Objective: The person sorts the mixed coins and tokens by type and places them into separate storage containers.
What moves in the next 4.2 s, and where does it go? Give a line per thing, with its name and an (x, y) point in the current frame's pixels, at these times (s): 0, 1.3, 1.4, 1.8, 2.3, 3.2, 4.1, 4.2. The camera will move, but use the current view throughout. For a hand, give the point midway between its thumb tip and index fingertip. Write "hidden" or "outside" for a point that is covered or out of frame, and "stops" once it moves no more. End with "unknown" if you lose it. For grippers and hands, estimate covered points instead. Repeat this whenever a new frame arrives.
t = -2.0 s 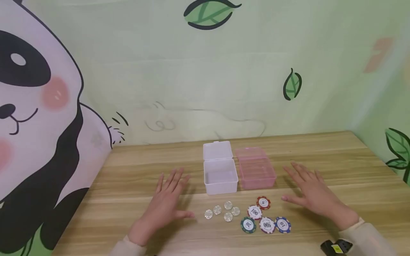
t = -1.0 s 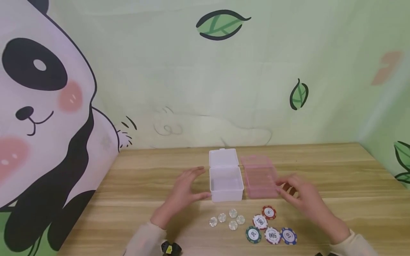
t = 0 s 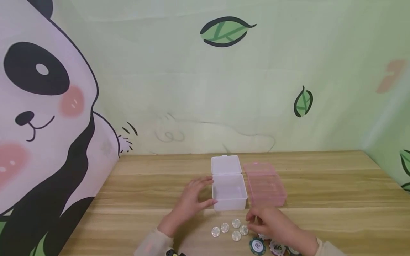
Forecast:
silver coin: (243, 230) (243, 229) (243, 229) (243, 230) (242, 214) (223, 190) hidden hidden
right hand: (241, 217) (238, 222) (238, 222) (238, 223) (237, 208) (221, 185) (217, 191) (217, 191)

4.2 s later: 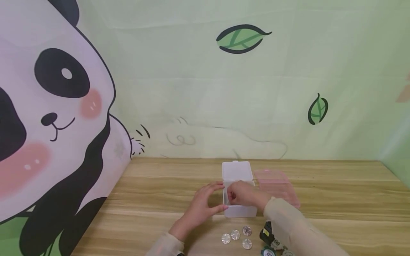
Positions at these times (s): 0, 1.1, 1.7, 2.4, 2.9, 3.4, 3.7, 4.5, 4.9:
right hand: (228, 196) (227, 188) (231, 195) (238, 215) (240, 221) stops

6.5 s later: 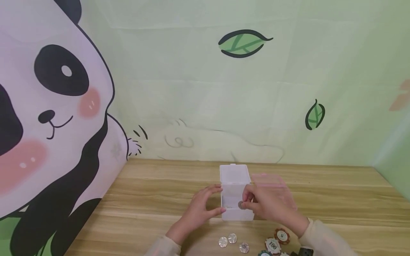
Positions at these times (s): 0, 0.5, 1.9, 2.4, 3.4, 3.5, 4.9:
silver coin: (242, 205) (237, 197) hidden hidden (231, 206) stops
right hand: (237, 198) (234, 192) (227, 196) (227, 196) (229, 195) (230, 195) (236, 208)

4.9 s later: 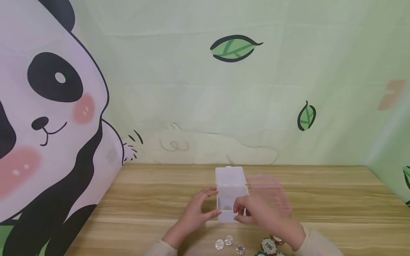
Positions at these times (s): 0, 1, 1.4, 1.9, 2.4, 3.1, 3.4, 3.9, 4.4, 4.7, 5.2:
silver coin: (240, 250) (240, 250) (240, 250) (240, 250) (239, 249) (240, 248) (240, 248) (239, 238) (236, 219) (233, 209) (230, 202)
right hand: (231, 209) (235, 238) (236, 241) (236, 241) (235, 240) (235, 239) (236, 238) (235, 228) (233, 212) (231, 203) (228, 196)

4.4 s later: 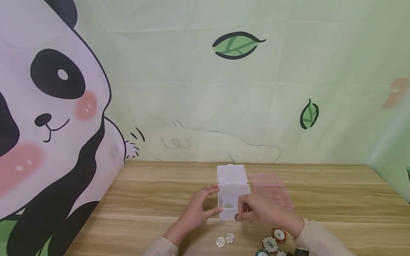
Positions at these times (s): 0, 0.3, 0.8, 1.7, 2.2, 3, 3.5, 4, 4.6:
silver coin: (238, 217) (235, 207) (232, 200) (228, 203) hidden hidden hidden hidden hidden
right hand: (234, 210) (232, 201) (229, 194) (225, 196) (226, 198) (228, 194) stops

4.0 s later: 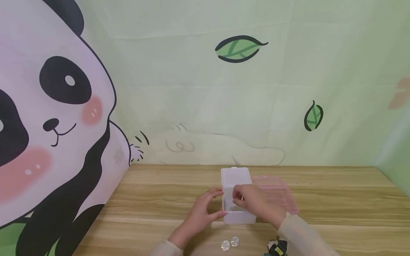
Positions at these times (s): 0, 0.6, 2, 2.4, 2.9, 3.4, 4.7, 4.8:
right hand: (230, 194) (229, 195) (229, 226) (229, 231) (229, 234) (230, 233) (229, 229) (229, 227)

